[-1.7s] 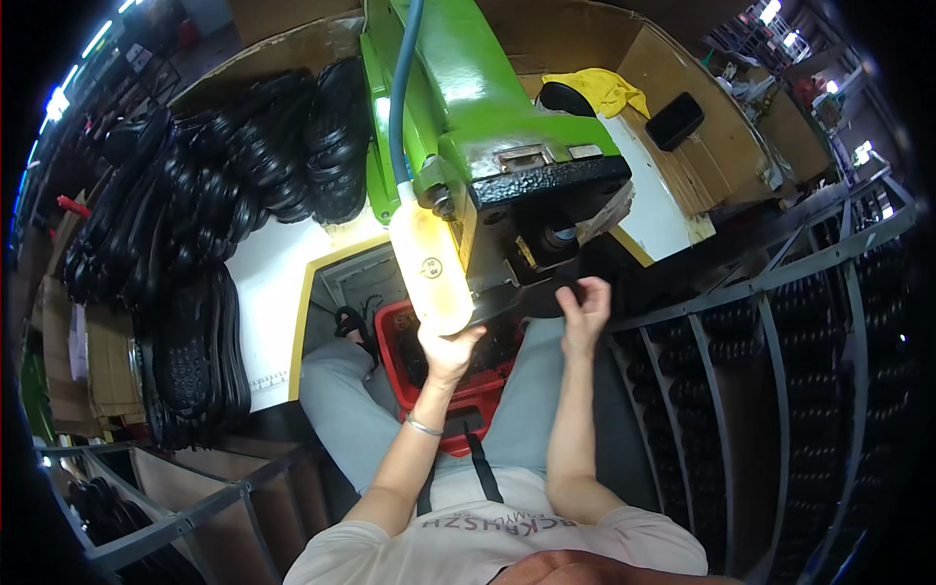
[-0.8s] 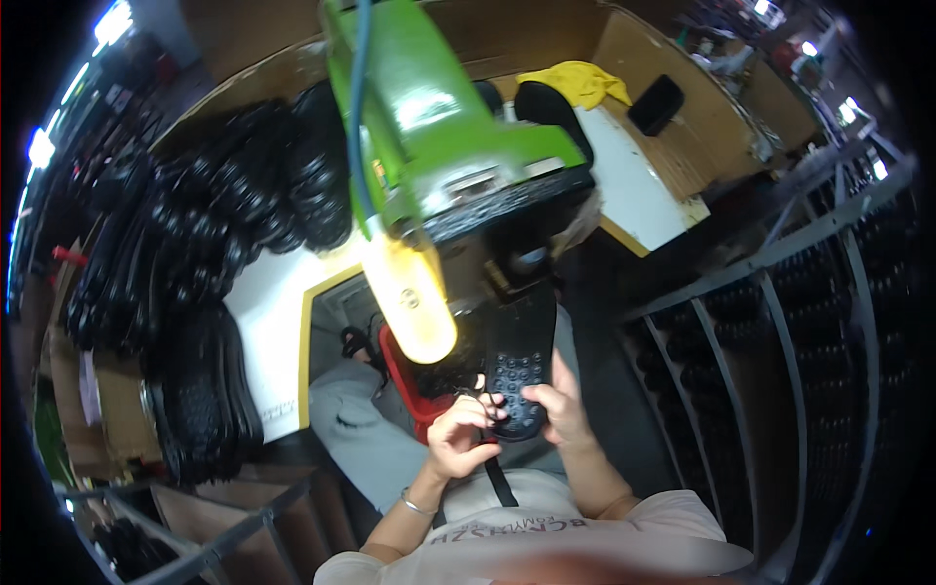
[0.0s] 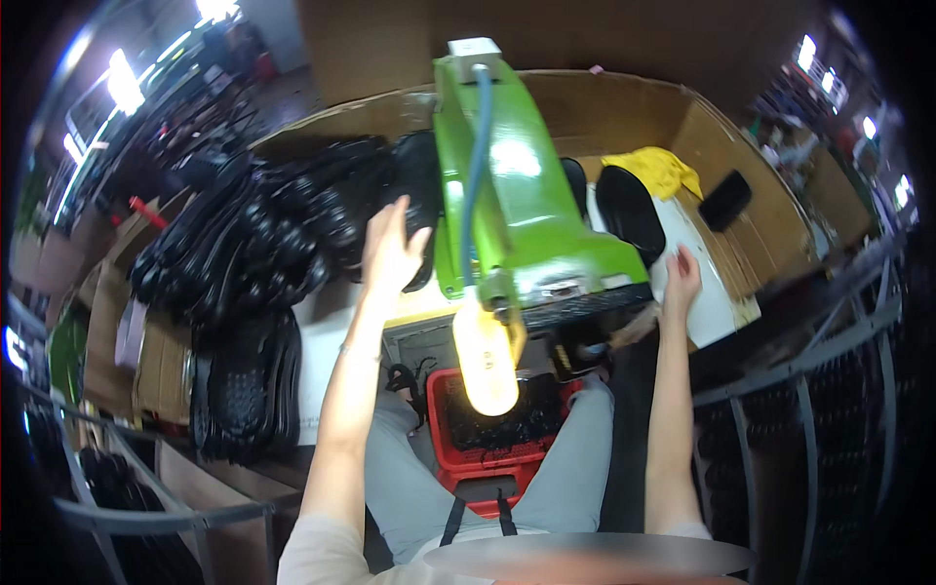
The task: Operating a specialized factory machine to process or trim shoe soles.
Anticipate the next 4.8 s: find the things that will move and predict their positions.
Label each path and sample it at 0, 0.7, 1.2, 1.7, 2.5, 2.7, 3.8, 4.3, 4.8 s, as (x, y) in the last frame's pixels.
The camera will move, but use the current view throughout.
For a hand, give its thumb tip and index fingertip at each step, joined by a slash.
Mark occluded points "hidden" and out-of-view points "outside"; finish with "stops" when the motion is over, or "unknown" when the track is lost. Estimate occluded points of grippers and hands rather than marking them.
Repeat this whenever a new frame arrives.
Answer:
black rubber shoe sole: (418, 190) (418, 190) (420, 207) (324, 360) (555, 385) (567, 377) (504, 399) (532, 387) (557, 386)
left hand: (421, 234)/(406, 202) (414, 210)/(403, 214) (434, 234)/(419, 235) (228, 419)/(237, 412) (519, 411)/(483, 393) (538, 410)/(503, 383) (484, 416)/(464, 399) (532, 402)/(517, 379) (525, 406)/(499, 362)
right hand: (669, 255)/(678, 245) (572, 380)/(579, 370) (557, 390)/(560, 382) (532, 410)/(537, 395) (606, 369)/(650, 329) (622, 365)/(659, 328) (517, 394)/(555, 371) (533, 407)/(543, 381) (599, 384)/(630, 361)

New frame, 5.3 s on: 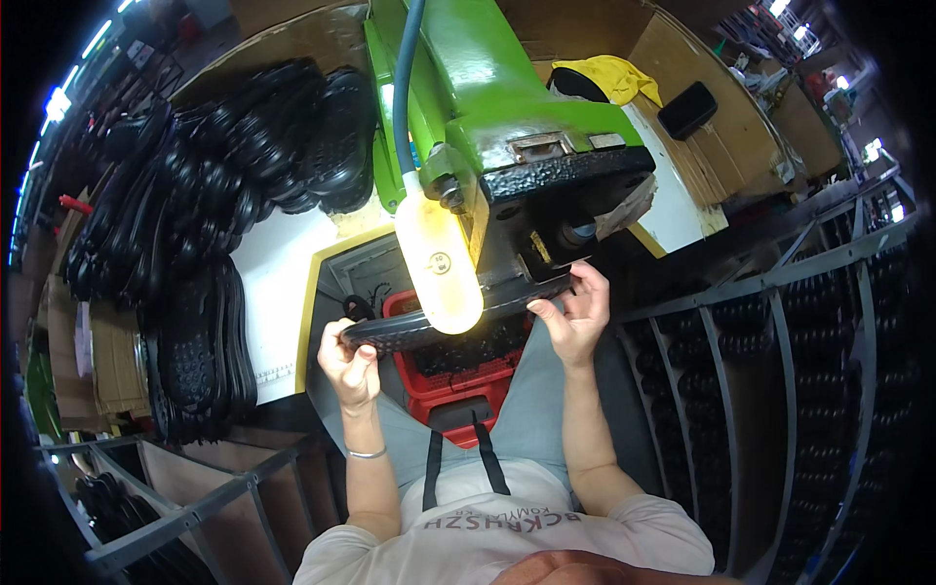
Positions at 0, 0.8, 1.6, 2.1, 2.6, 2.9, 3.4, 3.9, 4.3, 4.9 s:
black rubber shoe sole: (465, 312) (484, 296) (492, 298) (511, 289) (551, 281) (541, 278) (443, 310) (534, 280) (472, 303) (478, 317)
left hand: (371, 343)/(352, 333) (471, 306)/(451, 292) (405, 333)/(384, 306) (496, 324)/(460, 287) (498, 319)/(467, 279) (474, 323)/(444, 290) (375, 355)/(352, 331) (472, 331)/(436, 300) (409, 358)/(373, 329) (483, 353)/(442, 319)
right hand: (530, 302)/(569, 264) (479, 306)/(499, 267) (544, 291)/(585, 261) (564, 279)/(572, 255) (608, 266)/(641, 252) (591, 268)/(638, 241) (480, 307)/(543, 246) (585, 263)/(641, 213) (519, 283)/(579, 215) (532, 297)/(540, 257)

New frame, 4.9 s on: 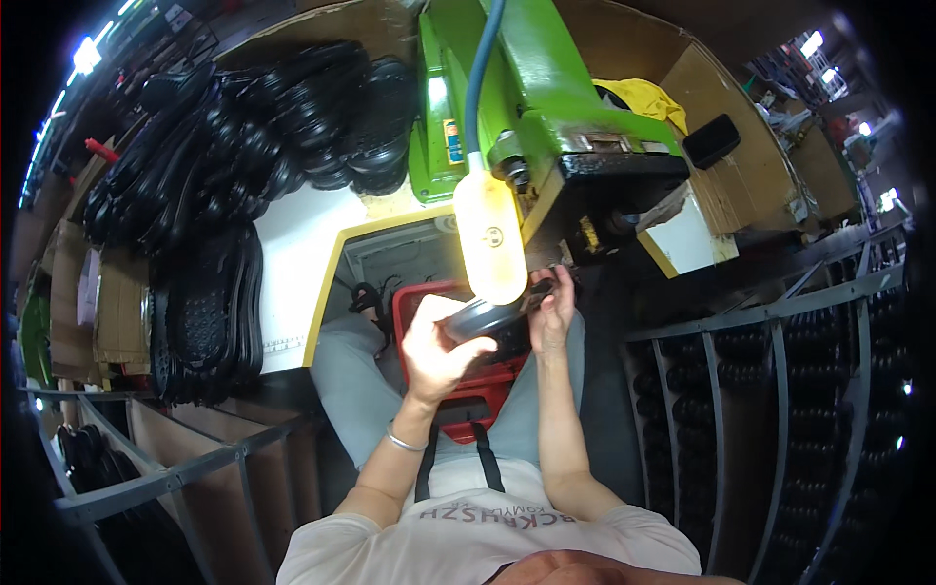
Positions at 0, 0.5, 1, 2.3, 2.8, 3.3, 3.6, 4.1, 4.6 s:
black rubber shoe sole: (494, 312) (522, 294) (562, 286) (524, 304) (547, 279) (544, 280) (525, 283) (469, 303) (507, 347)
left hand: (500, 344)/(463, 306) (522, 316)/(496, 277) (490, 320)/(456, 279) (452, 330)/(446, 315) (492, 297)/(468, 270) (502, 292)/(469, 269) (467, 305)/(423, 273) (385, 323)/(375, 300) (436, 313)/(417, 263)
right hand: (547, 299)/(557, 264) (558, 294)/(569, 274) (601, 280)/(657, 255) (614, 321)/(600, 272) (637, 283)/(626, 256) (634, 262)/(622, 244) (614, 273)/(613, 249) (522, 321)/(556, 285) (573, 401)/(577, 391)

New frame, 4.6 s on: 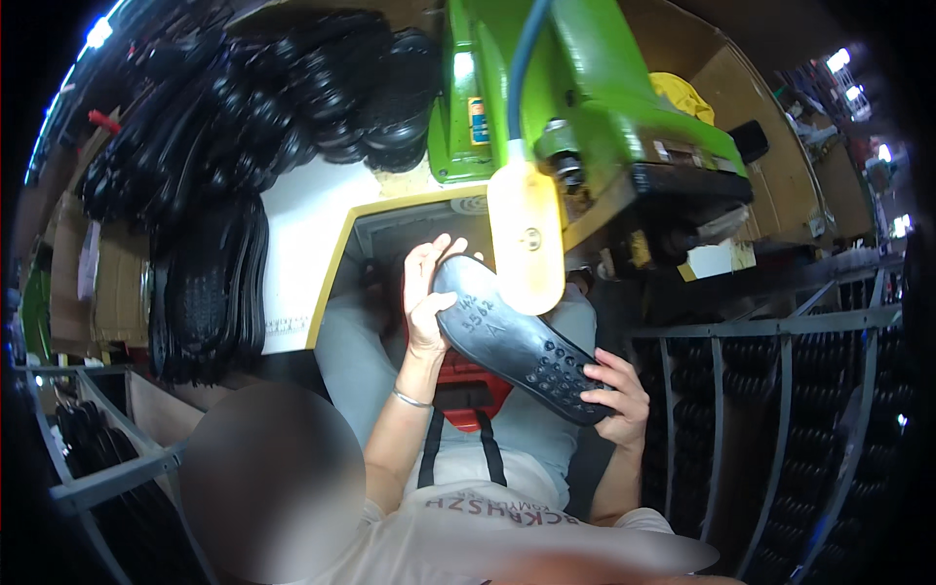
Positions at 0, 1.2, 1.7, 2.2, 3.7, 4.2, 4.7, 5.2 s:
black rubber shoe sole: (522, 344) (622, 88) stops
black rubber shoe sole: (401, 97) (421, 320) (547, 284) (482, 292) (566, 282) (581, 275) (533, 283) (471, 297)
left hand: (449, 302)/(432, 248) (381, 362)/(357, 331) (477, 316)/(460, 279) (395, 324)/(379, 296) (507, 301)/(481, 263) (548, 296)/(513, 262) (435, 297)/(411, 284) (412, 319)/(398, 303)
right hand: (582, 402)/(588, 392) (567, 199)/(591, 176) (614, 279)/(653, 246) (540, 289)/(589, 247) (624, 280)/(659, 253) (634, 271)/(660, 251) (592, 292)/(640, 257) (512, 301)/(557, 269)

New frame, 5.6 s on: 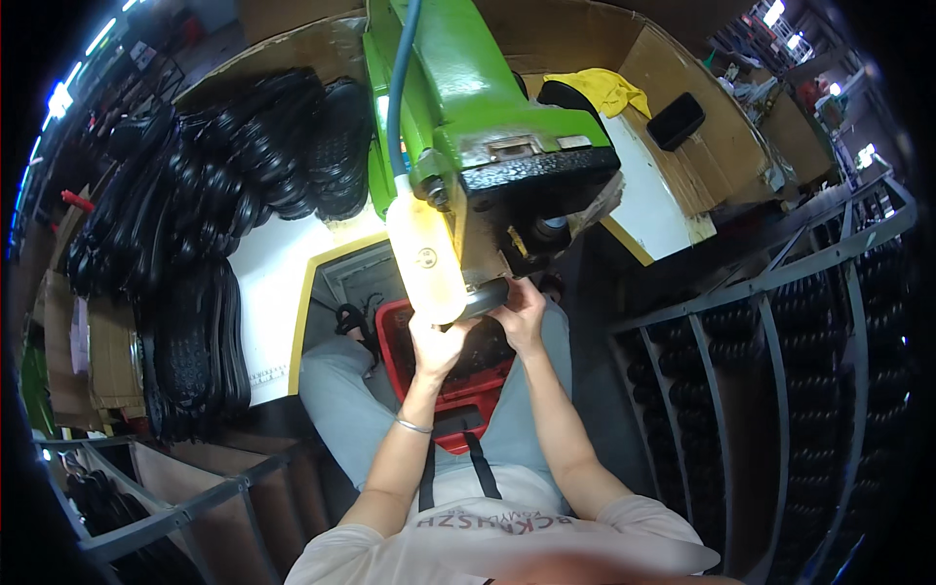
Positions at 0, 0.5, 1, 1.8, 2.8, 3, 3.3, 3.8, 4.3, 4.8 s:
black rubber shoe sole: (480, 298) (522, 291) (446, 317) (468, 297) (584, 116) (576, 99) stops
black rubber shoe sole: (339, 146) (339, 146) (339, 146) (339, 146) (305, 160) (275, 250) (418, 364) (507, 293) (450, 311) (461, 316)
left hand: (482, 318)/(454, 294) (462, 325)/(430, 291) (407, 355)/(374, 332) (412, 342)/(388, 323) (295, 195)/(296, 195) (240, 327)/(213, 322) (353, 387)/(340, 368) (466, 333)/(422, 303) (386, 351)/(352, 327) (451, 329)/(433, 307)
right hand: (479, 310)/(496, 272) (572, 293)/(600, 273) (511, 299)/(538, 257) (527, 291)/(568, 246) (602, 136)/(603, 133) (599, 185)/(608, 176) (506, 330)/(514, 286) (568, 274)/(605, 235) (494, 301)/(544, 245) (457, 315)/(499, 276)

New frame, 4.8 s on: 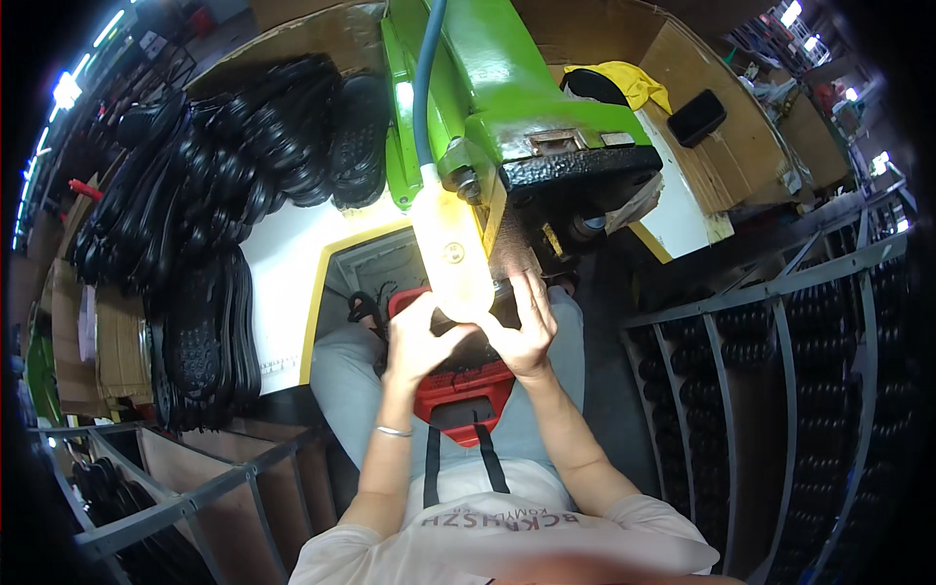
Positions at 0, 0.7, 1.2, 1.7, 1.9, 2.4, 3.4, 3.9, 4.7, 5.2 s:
black rubber shoe sole: (475, 310) (466, 305) (454, 294) (464, 305) (453, 299) (442, 295) (502, 296) (515, 290) (518, 287) (444, 314)
left hand: (464, 323)/(446, 300) (473, 331)/(445, 308) (466, 304)/(444, 293) (448, 320)/(426, 315) (457, 313)/(438, 306) (467, 313)/(436, 287) (493, 308)/(466, 291) (489, 312)/(457, 287) (454, 317)/(425, 295) (360, 347)/(345, 336)
right hand: (471, 309)/(516, 271) (521, 303)/(547, 277) (534, 275)/(558, 242) (485, 299)/(525, 271) (501, 297)/(539, 265) (510, 292)/(543, 262) (531, 301)/(532, 284) (574, 283)/(588, 257) (578, 280)/(623, 251) (503, 307)/(534, 266)

